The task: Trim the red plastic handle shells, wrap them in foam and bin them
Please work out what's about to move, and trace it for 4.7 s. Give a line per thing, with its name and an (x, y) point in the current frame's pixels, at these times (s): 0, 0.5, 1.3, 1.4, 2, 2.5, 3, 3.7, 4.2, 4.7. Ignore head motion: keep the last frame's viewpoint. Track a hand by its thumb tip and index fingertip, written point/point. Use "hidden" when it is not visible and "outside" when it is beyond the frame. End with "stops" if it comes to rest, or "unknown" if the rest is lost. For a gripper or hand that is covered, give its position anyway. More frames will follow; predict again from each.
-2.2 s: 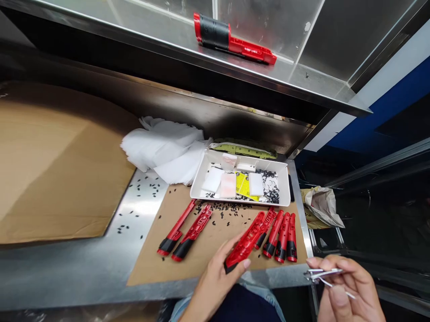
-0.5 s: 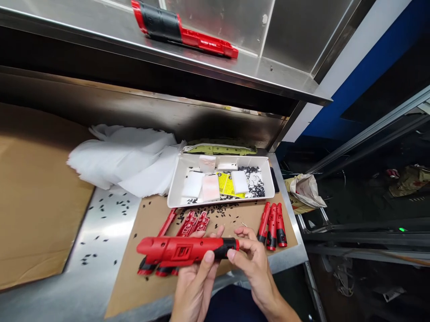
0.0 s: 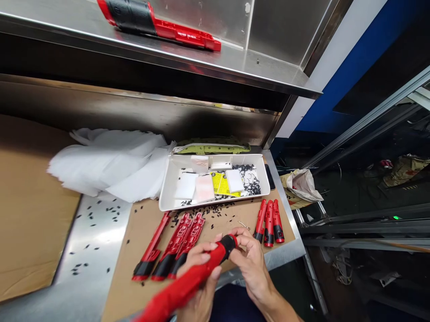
red and black handle shell: (195, 277) (176, 246) (177, 257) (177, 257) (179, 261) (175, 246) (169, 255) (185, 276) (174, 248) (155, 244)
left hand: (217, 264)/(206, 257) (182, 242)/(184, 226) (198, 255)/(186, 232) (200, 255)/(188, 232) (209, 261)/(193, 243) (174, 242)/(179, 222) (185, 251)/(179, 230) (209, 264)/(194, 255) (169, 243)/(175, 223) (160, 240)/(170, 227)
right hand: (224, 249)/(221, 253) (252, 225)/(249, 222) (218, 254)/(218, 251) (219, 254)/(218, 252) (224, 254)/(221, 257) (256, 232)/(250, 248) (217, 259)/(211, 251) (223, 249)/(216, 248) (245, 248)/(238, 274) (244, 229)/(238, 221)

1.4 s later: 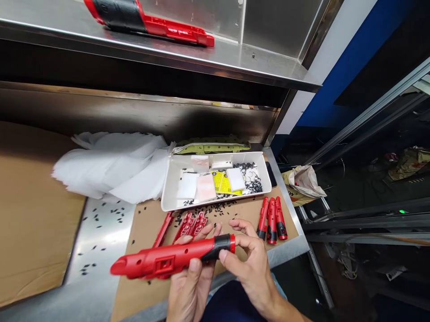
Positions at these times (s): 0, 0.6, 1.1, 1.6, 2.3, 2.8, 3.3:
red and black handle shell: (177, 257) (180, 261) (176, 245) (170, 255) (186, 276) (175, 247) (156, 244)
left hand: (200, 255)/(189, 231) (209, 260)/(193, 242) (173, 242)/(180, 222) (185, 251)/(180, 230) (209, 263)/(193, 255) (170, 243)/(176, 223) (160, 241)/(171, 227)
right hand: (220, 253)/(219, 251) (224, 253)/(222, 255) (257, 230)/(251, 246) (218, 258)/(212, 250) (224, 248)/(217, 247) (245, 247)/(239, 273) (246, 227)/(239, 219)

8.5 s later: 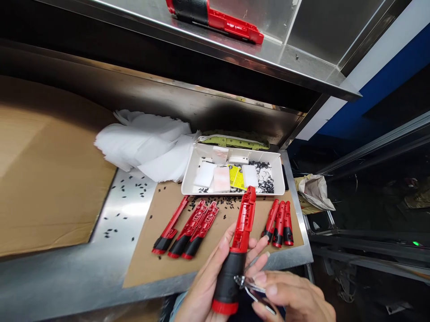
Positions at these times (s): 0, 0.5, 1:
red and black handle shell: (238, 249) (238, 248) (230, 242)
left hand: (230, 239)/(238, 225) (232, 244)/(239, 225) (220, 236)/(218, 217)

